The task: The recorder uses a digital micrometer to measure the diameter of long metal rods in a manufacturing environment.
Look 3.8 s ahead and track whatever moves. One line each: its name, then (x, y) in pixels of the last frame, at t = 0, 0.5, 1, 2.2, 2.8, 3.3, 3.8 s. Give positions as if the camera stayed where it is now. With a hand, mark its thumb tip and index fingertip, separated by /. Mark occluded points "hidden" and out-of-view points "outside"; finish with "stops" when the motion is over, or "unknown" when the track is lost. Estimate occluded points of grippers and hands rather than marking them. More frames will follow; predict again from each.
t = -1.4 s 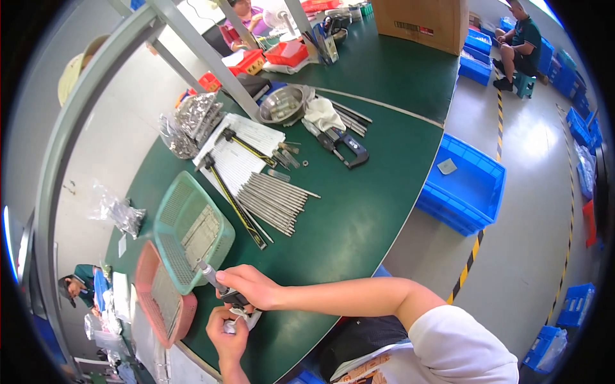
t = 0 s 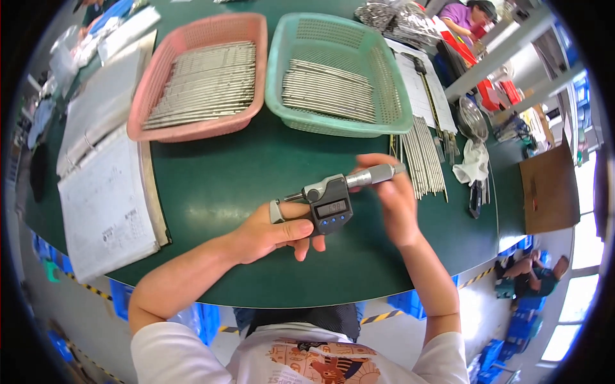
grey digital micrometer: (329, 199) (340, 211) (334, 213) (342, 215) (339, 216) (334, 215) (334, 217)
left hand: (310, 226)/(326, 227) (319, 235)/(332, 237) (315, 238)/(328, 243) (321, 239)/(328, 247) (318, 241)/(327, 246) (312, 241)/(325, 242) (312, 241)/(326, 243)
right hand: (381, 182)/(365, 161) (407, 190)/(404, 185) (404, 194)/(404, 187) (403, 199)/(400, 196) (403, 202)/(402, 195) (401, 199)/(400, 193) (398, 203)/(397, 198)

